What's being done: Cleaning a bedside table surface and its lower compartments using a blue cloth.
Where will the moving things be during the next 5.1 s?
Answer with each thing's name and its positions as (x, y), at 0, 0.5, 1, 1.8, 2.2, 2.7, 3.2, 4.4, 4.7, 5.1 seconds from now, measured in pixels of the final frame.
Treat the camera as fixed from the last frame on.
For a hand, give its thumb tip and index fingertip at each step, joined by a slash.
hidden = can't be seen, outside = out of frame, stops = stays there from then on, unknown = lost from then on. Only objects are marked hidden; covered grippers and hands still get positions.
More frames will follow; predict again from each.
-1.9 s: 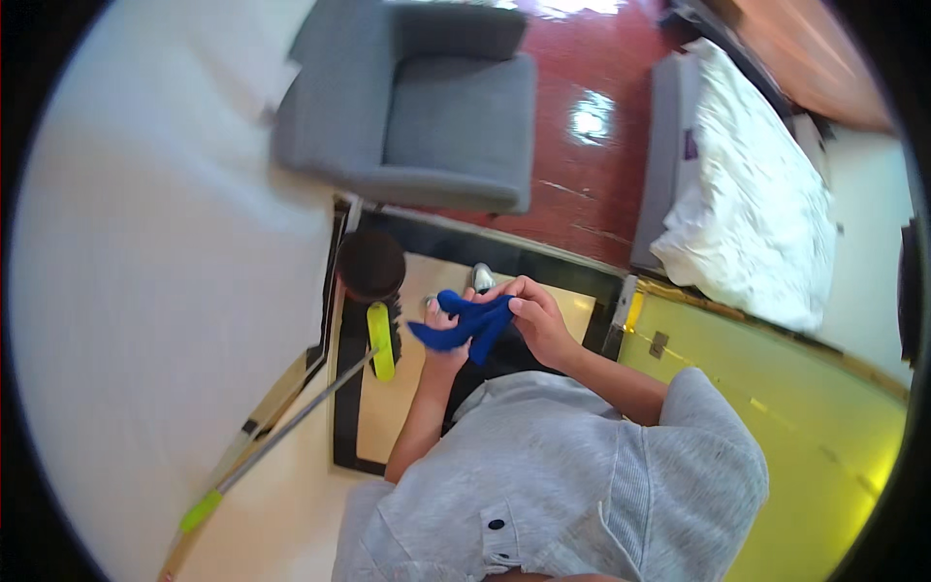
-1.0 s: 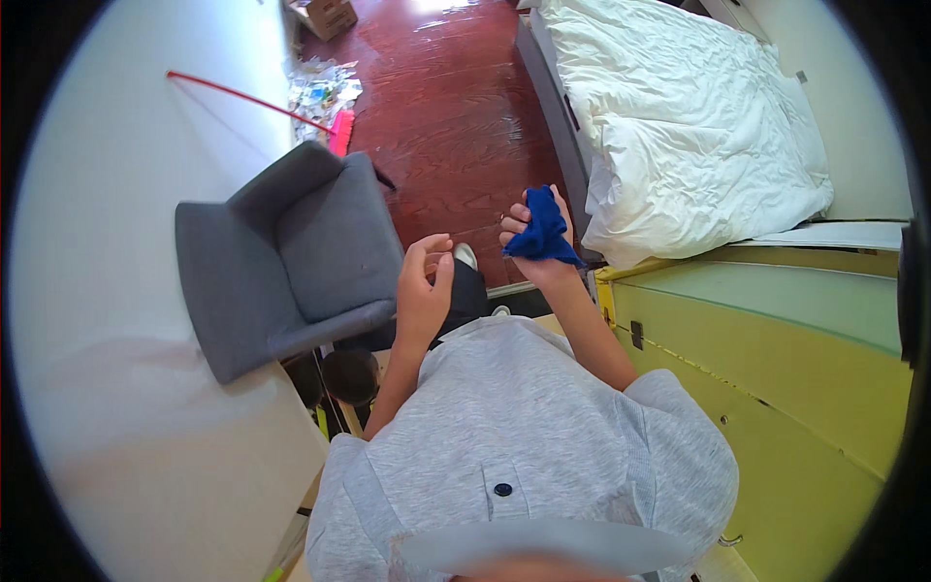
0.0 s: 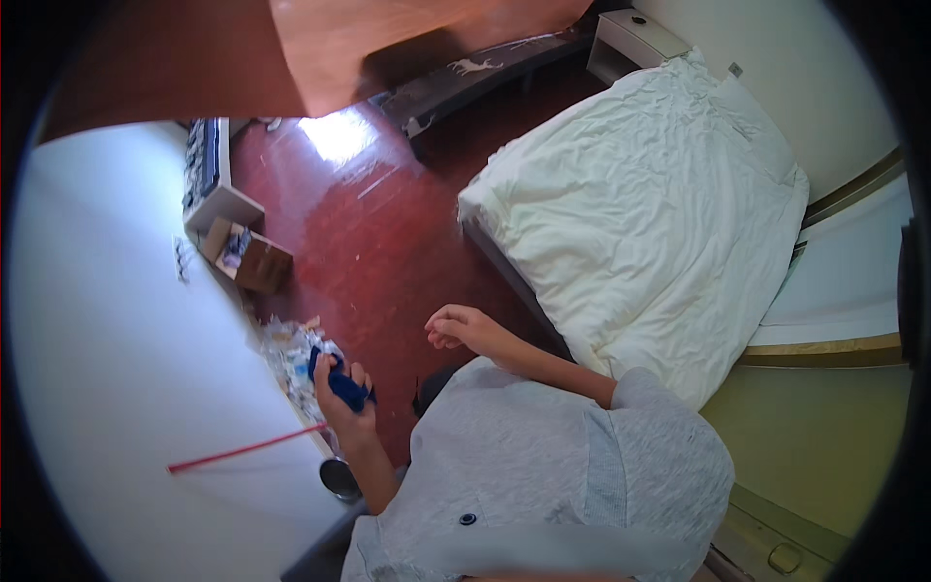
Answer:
blue cloth: (343, 384) (377, 160) (449, 76) (524, 1) outside outside outside (657, 46) stops
small black device: (639, 19) (639, 19) (639, 19) (639, 19) (639, 19) (639, 19) (639, 19) (619, 28) stops
left hand: (322, 356)/(330, 359) (371, 169)/(368, 133) (428, 68)/(446, 86) outside outside outside outside (618, 31)/(628, 32) (620, 32)/(629, 31) (619, 28)/(619, 29)
right hand: (434, 320)/(427, 327) (397, 148)/(372, 164) (441, 61)/(442, 69) outside/(534, 3) outside outside (643, 3)/(646, 3) (649, 48)/(656, 49) stops

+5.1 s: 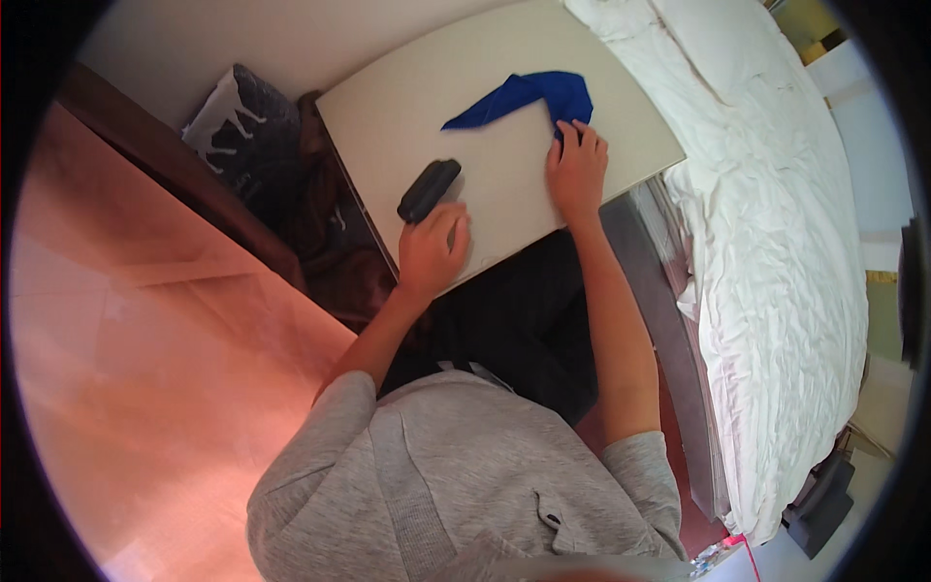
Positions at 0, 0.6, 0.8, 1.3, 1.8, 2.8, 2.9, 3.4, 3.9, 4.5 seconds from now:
blue cloth: (535, 89) (535, 90) (529, 90) (537, 93) (547, 223) (554, 214) (551, 112) (512, 167) (508, 182) (489, 186)
small black device: (429, 191) (398, 176) (385, 181) (341, 242) (333, 252) stops
left hand: (463, 222)/(462, 220) (416, 192)/(390, 160) (397, 194)/(364, 165) (349, 243)/(317, 236) (494, 222)/(493, 175) (458, 157)/(454, 116) (442, 87)/(430, 49) (460, 200)/(469, 185) (441, 187)/(437, 176) (346, 215)/(338, 206)
right hand: (557, 142)/(563, 123) (561, 147)/(565, 126) (561, 146)/(564, 125) (573, 141)/(571, 125) (597, 197)/(576, 181) (750, 244)/(737, 221) (768, 182)/(758, 157) (582, 207)/(576, 191) (558, 235)/(557, 209) (565, 229)/(568, 211)

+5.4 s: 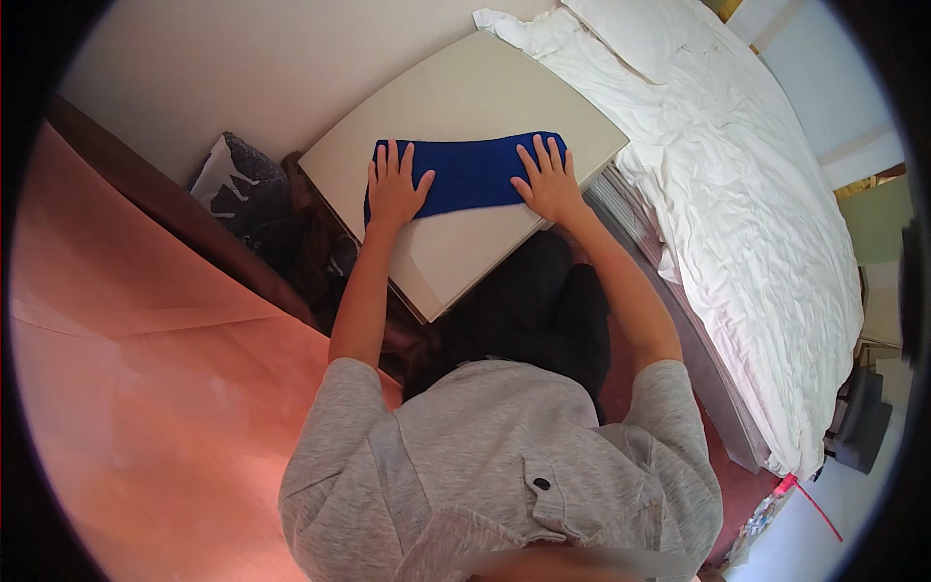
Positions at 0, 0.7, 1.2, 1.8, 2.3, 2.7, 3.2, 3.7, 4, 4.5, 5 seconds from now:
blue cloth: (465, 175) (461, 180) (471, 190) (478, 185) (458, 200) (478, 178) (475, 199) (430, 162) (426, 129) (452, 85) (447, 89)
left hand: (430, 173)/(407, 144) (401, 207)/(379, 177) (430, 219)/(414, 180) (441, 213)/(411, 186) (353, 191)/(320, 175) (478, 219)/(453, 182) (458, 231)/(437, 196) (403, 186)/(390, 155) (404, 152)/(389, 125) (433, 101)/(415, 79) (442, 94)/(420, 72)
right hand: (516, 179)/(524, 144) (520, 174)/(537, 142) (524, 167)/(532, 133) (506, 141)/(517, 107) (488, 144)/(513, 119) (499, 134)/(527, 110) (495, 146)/(516, 117) (454, 118)/(480, 91) (447, 89)/(469, 64) (471, 55)/(491, 37) (441, 59)/(462, 40)

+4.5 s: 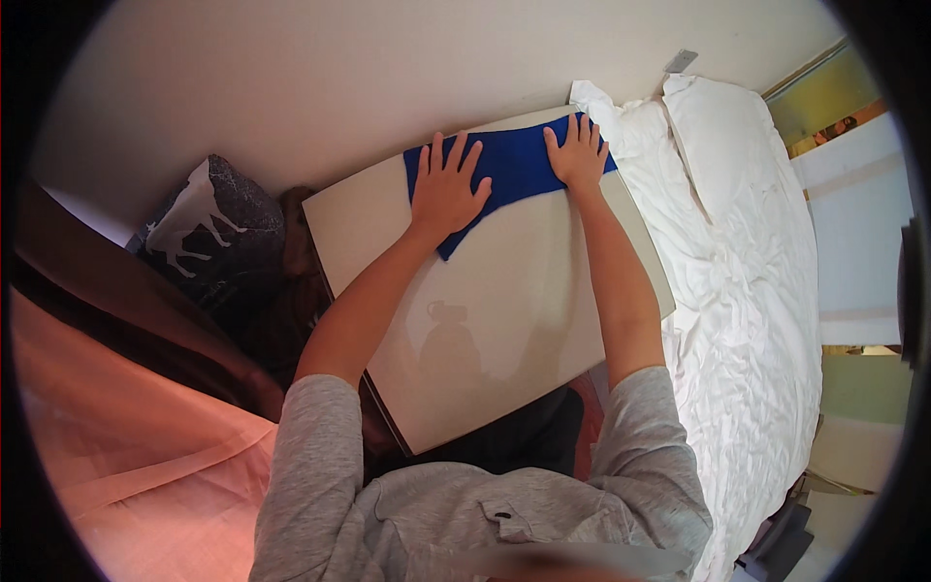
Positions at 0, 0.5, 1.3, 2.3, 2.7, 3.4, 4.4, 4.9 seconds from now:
blue cloth: (514, 163) (505, 164) (388, 236) (590, 338) (474, 370) (576, 338) (481, 382) (551, 297)
left hand: (487, 180)/(476, 142) (499, 172)/(483, 133) (371, 249)/(352, 212) (553, 386)/(562, 346) (449, 410)/(441, 372) (537, 395)/(549, 352) (463, 408)/(464, 362) (547, 326)/(547, 279)
right hand: (547, 131)/(575, 115) (511, 121)/(542, 105) (395, 209)/(418, 167) unknown

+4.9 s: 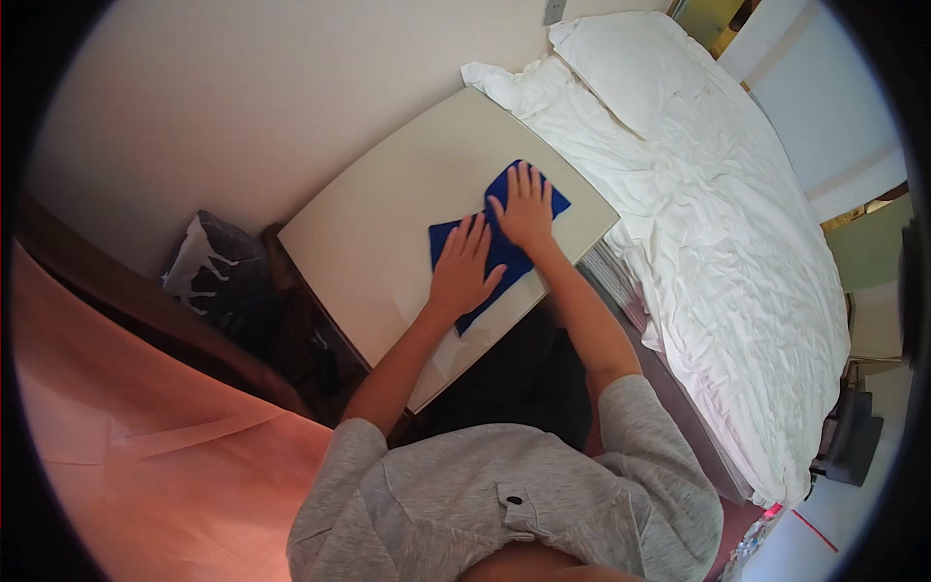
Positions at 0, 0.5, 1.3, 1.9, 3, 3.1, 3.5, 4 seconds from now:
blue cloth: (498, 244) (442, 303) (471, 188) (461, 224) (404, 296) (397, 308) (340, 247) (332, 265)
left hand: (499, 268)/(484, 228) (409, 322)/(399, 284) (464, 224)/(446, 187) (462, 257)/(451, 223) (377, 366)/(350, 352) (376, 367)/(350, 353) (384, 369)/(357, 350) (387, 370)/(359, 351)
right hand: (490, 199)/(514, 168) (470, 282)/(480, 242) (487, 135)/(508, 111) (454, 189)/(457, 155) (363, 341)/(378, 284) (353, 360)/(363, 302) (303, 245)/(313, 198) (298, 268)/(282, 226)

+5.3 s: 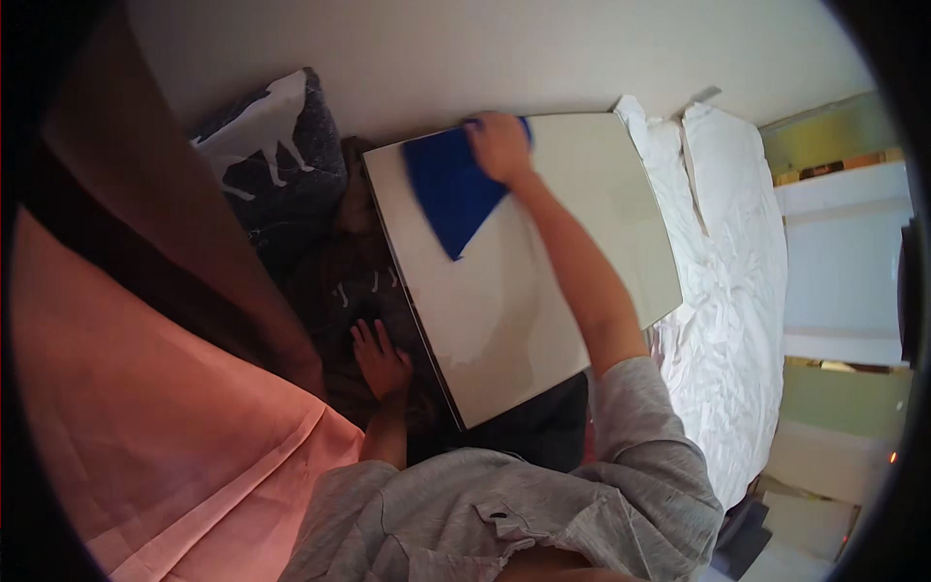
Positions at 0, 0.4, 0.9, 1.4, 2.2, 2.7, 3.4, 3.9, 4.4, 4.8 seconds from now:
blue cloth: (458, 178) (537, 160) (461, 280) (606, 308) (598, 316) (572, 359) (560, 401) (545, 404) (546, 395) (605, 340)
left hand: (396, 349)/(376, 319) (401, 348)/(380, 318) (400, 346)/(381, 316) (391, 338)/(375, 311) (375, 318)/(339, 296) (316, 290)/(305, 275) (552, 395)/(582, 359) (536, 398)/(542, 374) (530, 372)/(528, 365) (436, 320)/(435, 322)
right hand: (466, 125)/(470, 117) (528, 131)/(524, 112) (442, 316)/(431, 275) (652, 320)/(647, 294) (612, 336)/(601, 299) (625, 346)/(601, 322) (612, 379)/(581, 350) (585, 387)/(562, 363) (569, 375)/(550, 366) (568, 366)/(594, 341)

